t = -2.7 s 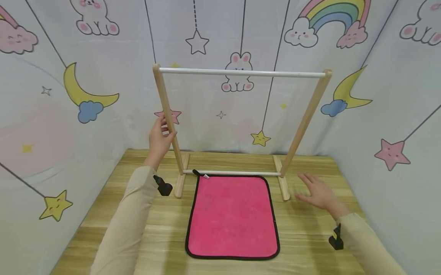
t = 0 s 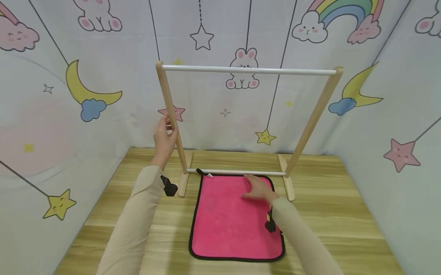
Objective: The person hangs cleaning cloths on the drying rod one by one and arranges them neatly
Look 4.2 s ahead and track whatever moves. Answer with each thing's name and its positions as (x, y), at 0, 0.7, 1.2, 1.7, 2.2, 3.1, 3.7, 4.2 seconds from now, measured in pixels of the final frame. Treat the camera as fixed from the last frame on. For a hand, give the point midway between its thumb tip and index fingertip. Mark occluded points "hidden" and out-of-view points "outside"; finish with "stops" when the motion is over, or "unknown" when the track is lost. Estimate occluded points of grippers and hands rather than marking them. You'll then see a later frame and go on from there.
pink cleaning cloth with black trim: (236, 215) (235, 220) (234, 222) (234, 221) (233, 220) (241, 179) (241, 160) (248, 141)
right hand: (239, 184) (233, 198) (232, 200) (230, 199) (230, 195) (233, 163) (236, 140) (243, 118)

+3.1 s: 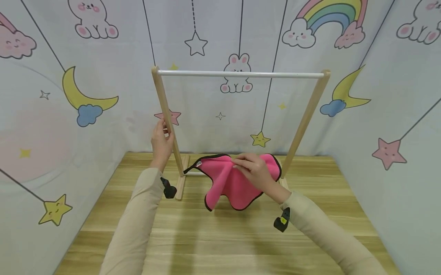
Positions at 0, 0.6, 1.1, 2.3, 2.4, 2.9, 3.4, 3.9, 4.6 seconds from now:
pink cleaning cloth with black trim: (236, 180) (235, 160) (241, 141) (249, 91) (249, 91) (246, 95) (245, 95) (245, 96) (244, 92)
right hand: (228, 164) (230, 142) (236, 119) (246, 55) (245, 57) (245, 70) (241, 71) (239, 74) (244, 63)

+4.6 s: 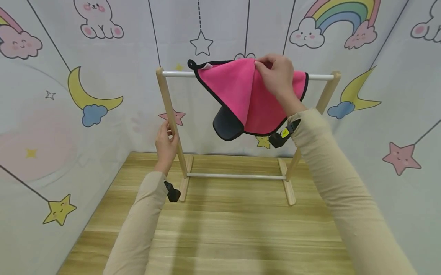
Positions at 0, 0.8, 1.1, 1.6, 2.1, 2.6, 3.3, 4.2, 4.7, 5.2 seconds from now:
pink cleaning cloth with black trim: (250, 93) (248, 98) (248, 100) (245, 105) (244, 104) (245, 102) (244, 100) (245, 102) (250, 100) (250, 96)
left hand: (172, 126) (180, 120) (216, 122) (195, 107) (193, 97) (190, 96) (189, 89) (192, 88) (192, 86) (196, 102)
right hand: (251, 64) (244, 77) (245, 79) (252, 74) (262, 72) (287, 75) (285, 67) (285, 114) (303, 91) (292, 108)

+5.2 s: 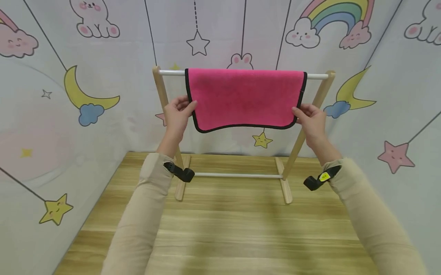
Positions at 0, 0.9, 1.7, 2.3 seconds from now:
left hand: (192, 101) (189, 107) (191, 112) (191, 117)

